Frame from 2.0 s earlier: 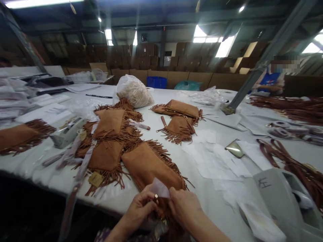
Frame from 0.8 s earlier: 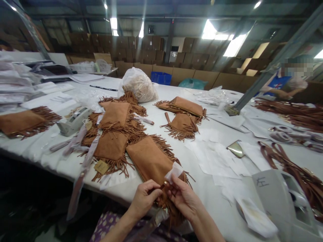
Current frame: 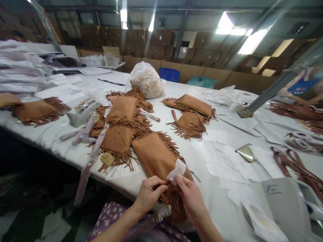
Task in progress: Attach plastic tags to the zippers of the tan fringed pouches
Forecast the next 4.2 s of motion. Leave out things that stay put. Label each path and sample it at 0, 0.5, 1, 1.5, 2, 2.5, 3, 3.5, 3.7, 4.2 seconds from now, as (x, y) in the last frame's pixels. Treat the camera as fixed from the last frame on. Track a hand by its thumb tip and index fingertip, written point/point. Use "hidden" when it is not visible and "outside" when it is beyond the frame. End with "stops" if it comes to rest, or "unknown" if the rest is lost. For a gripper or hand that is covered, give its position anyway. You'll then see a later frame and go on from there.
translucent white wrapping slip: (177, 171) (178, 177) (178, 174) (182, 183) (180, 186) (179, 206) (176, 219) (176, 214) (176, 214) (167, 212)
left hand: (166, 185)/(167, 189) (166, 187)/(167, 190) (165, 186)/(171, 187) (165, 186)/(170, 186) (165, 185)/(169, 187) (166, 195)/(169, 193) (165, 199)/(169, 199) (165, 200)/(170, 200) (162, 195)/(167, 195) (160, 189)/(159, 195)
right hand: (175, 175)/(171, 179) (170, 181)/(167, 184) (172, 180)/(169, 188) (173, 187)/(170, 185) (171, 190)/(168, 187) (173, 203)/(169, 194) (182, 224)/(175, 208) (179, 213)/(174, 203) (179, 215)/(173, 202) (174, 213)/(167, 200)

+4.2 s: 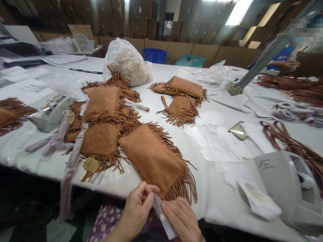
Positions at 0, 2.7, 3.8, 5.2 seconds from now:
tan fringed pouch: (151, 159) (151, 156) (149, 157) (146, 154)
translucent white wrapping slip: (164, 216) (173, 171) (176, 180) (173, 172)
left hand: (154, 190)/(154, 197) (172, 198)/(169, 176) (164, 182)/(166, 184) (167, 178)/(166, 182)

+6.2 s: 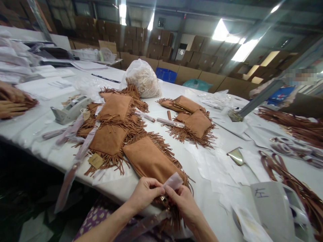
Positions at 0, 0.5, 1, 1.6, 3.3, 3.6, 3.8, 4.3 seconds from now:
tan fringed pouch: (149, 160) (150, 160) (150, 160) (154, 166) stops
translucent white wrapping slip: (173, 182) (175, 183) (175, 182) (151, 217) hidden hidden hidden (134, 202)
left hand: (167, 187)/(165, 191) (165, 185)/(167, 190) (168, 185)/(167, 186) (144, 196)/(147, 208) (139, 200)/(151, 179) (137, 205)/(158, 186) (138, 202)/(154, 184) (136, 204)/(135, 200)
right hand: (166, 187)/(163, 188) (166, 186)/(166, 193) (169, 183)/(166, 184) (154, 214)/(147, 205) (144, 208)/(141, 200) (143, 205)/(143, 206) stops

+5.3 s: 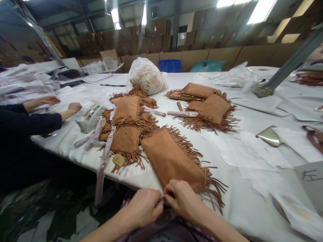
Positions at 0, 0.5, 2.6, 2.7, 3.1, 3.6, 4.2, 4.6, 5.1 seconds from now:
tan fringed pouch: (171, 159) (172, 162) (171, 166) (169, 165) (173, 165) (173, 165) (170, 165) (170, 163) (167, 157)
translucent white wrapping slip: (162, 198) (160, 200) (161, 207) (158, 207) (159, 205) (159, 205) (161, 207) (161, 207) (159, 191)
left hand: (161, 200)/(158, 208) (165, 196)/(162, 205) (162, 204)/(159, 215) (161, 206)/(158, 216) (160, 205)/(158, 212) (159, 207)/(159, 214) (161, 198)/(159, 212) (163, 198)/(160, 210) (159, 183)/(155, 197)
right hand: (168, 195)/(167, 201) (173, 203)/(164, 197) unknown

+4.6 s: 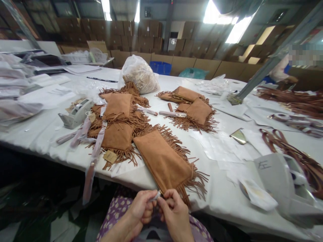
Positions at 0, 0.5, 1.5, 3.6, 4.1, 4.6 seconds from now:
tan fringed pouch: (161, 159) (160, 153) (159, 160) (105, 104) stops
translucent white wrapping slip: (156, 196) (154, 182) hidden hidden hidden hidden
tan fringed pouch: (199, 112) (199, 112) (199, 112) (206, 108) (179, 141) (172, 151)
left hand: (159, 188)/(154, 199) (154, 176)/(151, 188) (151, 168)/(150, 169) (199, 94)/(196, 100) (156, 166)/(156, 171) (151, 216)/(158, 214)
right hand: (159, 196)/(164, 199) (162, 183)/(160, 184) (188, 162)/(188, 152) unknown

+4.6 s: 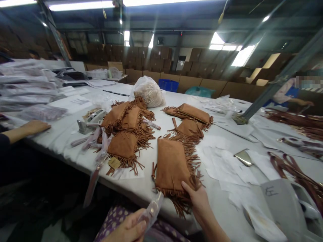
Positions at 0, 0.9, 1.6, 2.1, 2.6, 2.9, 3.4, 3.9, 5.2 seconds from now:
tan fringed pouch: (172, 165) (170, 164) (167, 168) (168, 171) (168, 171) (168, 172) (168, 173) (169, 172) (163, 143)
left hand: (145, 223)/(153, 226) (158, 212)/(156, 222) (142, 218)/(145, 223) (142, 229)/(153, 219) (140, 224)/(141, 220) (146, 218)/(144, 222) (154, 222)/(149, 226) (158, 215)/(158, 216) unknown
right hand: (184, 179)/(186, 173) (169, 199)/(168, 207) (172, 192)/(168, 203) (156, 204)/(153, 217) (158, 203)/(157, 217) stops

